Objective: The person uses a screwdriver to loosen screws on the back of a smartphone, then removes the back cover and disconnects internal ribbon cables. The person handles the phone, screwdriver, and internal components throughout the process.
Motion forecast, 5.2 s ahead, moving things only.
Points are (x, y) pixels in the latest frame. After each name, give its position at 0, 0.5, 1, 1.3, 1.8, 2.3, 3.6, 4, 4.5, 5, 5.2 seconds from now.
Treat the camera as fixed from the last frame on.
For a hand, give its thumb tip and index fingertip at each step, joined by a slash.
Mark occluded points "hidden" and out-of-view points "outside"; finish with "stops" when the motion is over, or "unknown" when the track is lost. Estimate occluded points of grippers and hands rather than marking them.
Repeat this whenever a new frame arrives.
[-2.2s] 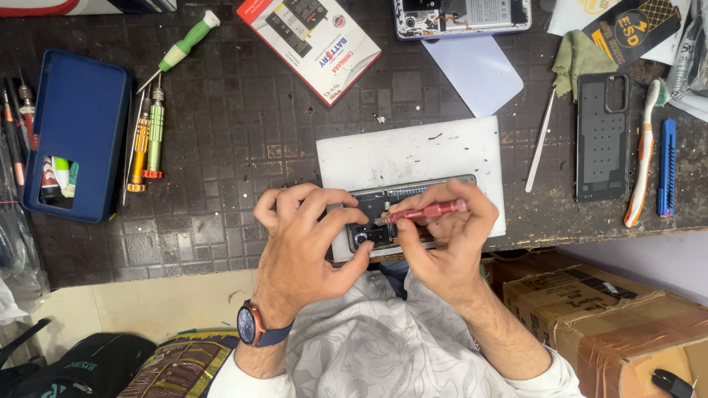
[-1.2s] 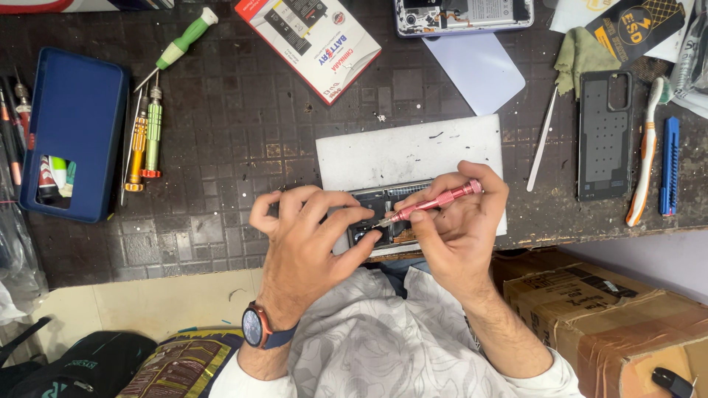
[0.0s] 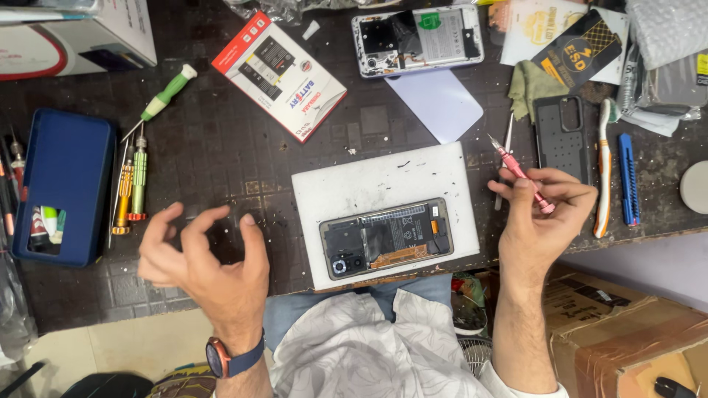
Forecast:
black smartphone with exposed back: (386, 239) (386, 239) (391, 246) (400, 259) (408, 276) (408, 279) (373, 262) (372, 249) (377, 241) stops
pink screwdriver: (520, 175) (501, 154) (484, 160) (481, 167) stops
left hand: (248, 221)/(230, 220) (373, 282)/(341, 219) (375, 280)/(349, 227) (373, 277)/(353, 247) (367, 289)/(351, 271) (388, 310)/(354, 266) (361, 222)/(354, 204) (360, 213)/(353, 196) (370, 204)/(368, 189) (376, 209)/(374, 193) (377, 208)/(376, 193)
right hand: (525, 178)/(549, 188) (500, 185)/(507, 177) (493, 189)/(499, 179) (494, 188)/(502, 178) (513, 216)/(521, 208) (450, 284)/(464, 257) (432, 272)/(444, 238) (440, 274)/(441, 245) (480, 227)/(484, 209) (500, 67)/(504, 62) (498, 64)/(503, 64)

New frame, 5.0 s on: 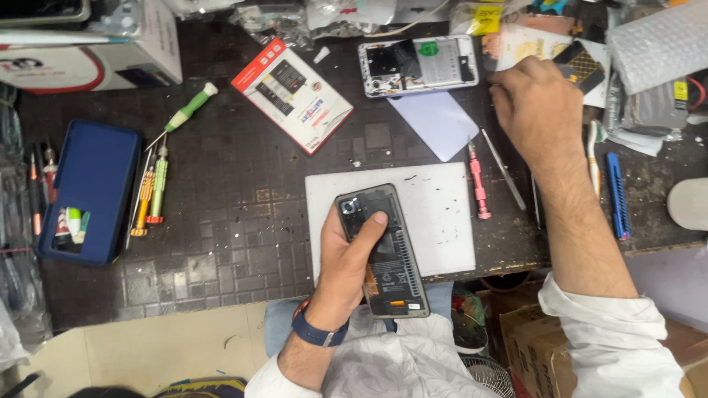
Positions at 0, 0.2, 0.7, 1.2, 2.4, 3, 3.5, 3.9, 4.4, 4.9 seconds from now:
black smartphone with exposed back: (383, 251) (385, 249) (384, 250) (386, 252) (380, 265) (380, 261) (382, 257) (384, 253) (390, 250) (392, 252)
thin metal SIM ejector pin: hidden hidden hidden hidden (405, 235) (403, 232) (403, 223) (443, 172) (491, 111) (491, 111)
left hand: (382, 215)/(380, 201) (382, 214)/(382, 201) (384, 215)/(382, 203) (382, 212)/(384, 202) (377, 219)/(373, 213) (380, 217)/(370, 211) (383, 213)/(372, 210) (383, 213)/(378, 207) (394, 214)/(384, 206) (401, 219)/(383, 208)
right hand: (495, 89)/(498, 85) (493, 86)/(498, 86) (488, 96)/(494, 86) (496, 92)/(501, 81) (419, 230)/(425, 227) (408, 225)/(415, 229) (409, 220)/(418, 223) (499, 139)/(516, 137) (439, 199)/(433, 197) (430, 216)/(425, 214)

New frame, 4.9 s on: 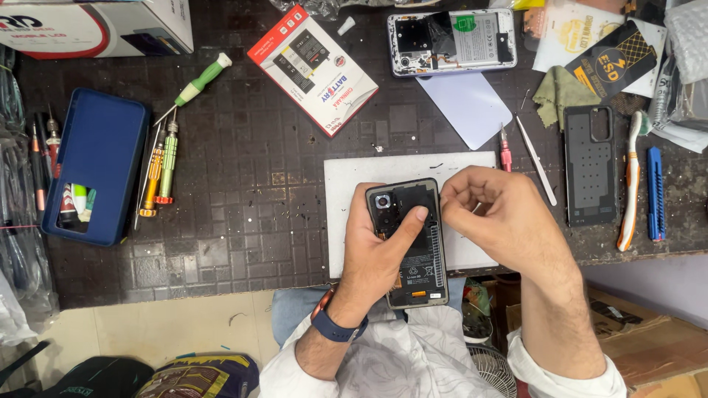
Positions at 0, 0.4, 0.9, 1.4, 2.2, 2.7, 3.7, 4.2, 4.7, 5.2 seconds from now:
black smartphone with exposed back: (408, 244) (409, 243) (409, 243) (407, 241) (404, 241) (393, 244) (396, 248) (421, 355) (460, 312) (418, 239)
small SIM card tray: hidden hidden hidden (441, 194) (432, 166) (294, 140) (317, 163) stops
left hand: (421, 210)/(400, 197) (421, 206)/(402, 193) (419, 205)/(399, 193) (417, 204)/(397, 193) (411, 208)/(393, 195) (397, 212)/(379, 198) (386, 204)/(376, 177) (396, 300)/(405, 285) (377, 267)/(380, 244) (426, 228)/(428, 208)
right hand: (450, 209)/(445, 206) (443, 202)/(445, 206) (443, 190)/(439, 188) (453, 185)/(451, 187) (446, 154)/(447, 150) (321, 142)/(317, 135) (418, 228)/(403, 234) (447, 363)/(429, 356) (511, 311)/(523, 302) (447, 293)/(459, 266)

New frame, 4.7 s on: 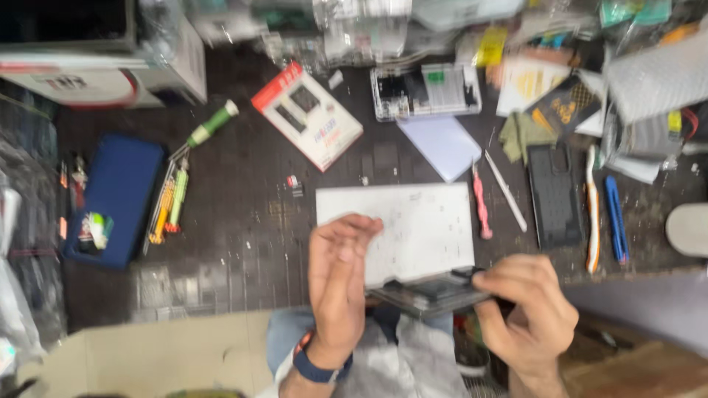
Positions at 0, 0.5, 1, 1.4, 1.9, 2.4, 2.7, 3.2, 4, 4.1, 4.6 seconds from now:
black smartphone with exposed back: (431, 293) (388, 225) (391, 228) (392, 225) (393, 225) (392, 224) (392, 221) (400, 226) stops
left hand: (350, 251)/(353, 231) (392, 212)/(398, 196) (394, 210)/(393, 178) (401, 207)/(396, 178) (408, 210)/(397, 178) (411, 208)/(398, 178) (409, 206)/(394, 175) (423, 219)/(403, 180) (429, 226)/(409, 182) stops
right hand: (479, 291)/(487, 280) (416, 274)/(427, 248) (443, 275)/(438, 252) (437, 282)/(434, 265) (440, 283)/(435, 264) (436, 283)/(426, 259) (436, 278)/(427, 257) (436, 227)/(434, 206) (440, 171)/(430, 165) (437, 169)/(431, 169) (434, 162)/(437, 168)

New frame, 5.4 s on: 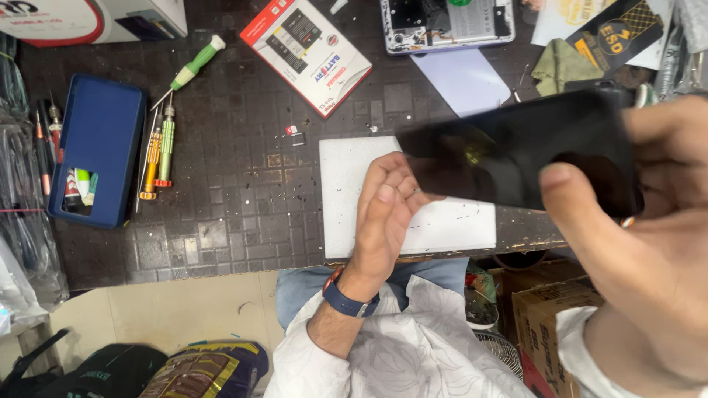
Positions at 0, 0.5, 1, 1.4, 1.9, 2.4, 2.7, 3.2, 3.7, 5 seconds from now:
black smartphone with exposed back: (522, 153) (422, 179) (403, 172) (400, 173) (402, 174) (404, 178) (407, 182) (411, 183) (414, 184) (402, 173)
left hand: (388, 187)/(412, 156) (399, 141)/(408, 131) (396, 121)/(393, 119) (402, 131)/(393, 119) (407, 136)/(396, 126) (416, 147)/(392, 121) (427, 154)/(390, 115) (436, 166)/(395, 115) (444, 174)/(407, 123) (438, 174)/(390, 124)
right hand: (542, 174)/(576, 144) (434, 232)/(470, 238) (425, 244)/(448, 216) (429, 243)/(441, 227) (433, 245)/(448, 230) (444, 256)/(456, 246) (454, 263)/(457, 252) (459, 270)/(462, 260) (455, 272)/(452, 238) (453, 220)/(449, 196)

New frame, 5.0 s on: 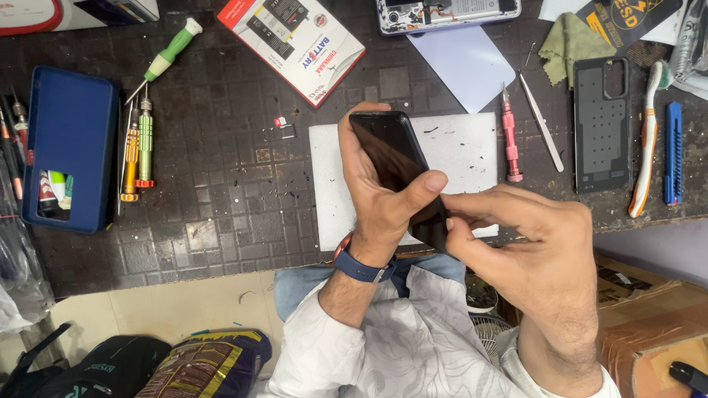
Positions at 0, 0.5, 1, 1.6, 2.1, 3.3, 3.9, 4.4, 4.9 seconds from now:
black smartphone with exposed back: (400, 171) (403, 172) (403, 177) (406, 179) (414, 187) (419, 216) (410, 226) (413, 235) (414, 227)
left hand: (441, 174)/(387, 115) (445, 181)/(388, 115) (435, 181)/(381, 117) (441, 190)/(386, 120) (451, 198)/(390, 125) (480, 245)/(397, 164) (477, 260)/(390, 175) (476, 274)/(392, 185) (478, 253)/(403, 177)
right hand: (457, 223)/(453, 196) (453, 214)/(454, 197) (455, 209)/(455, 184) (454, 211)/(459, 192) (459, 204)/(465, 172) (474, 237)/(485, 199) (460, 250)/(480, 229) (481, 271)/(491, 258) (477, 260)/(465, 226)

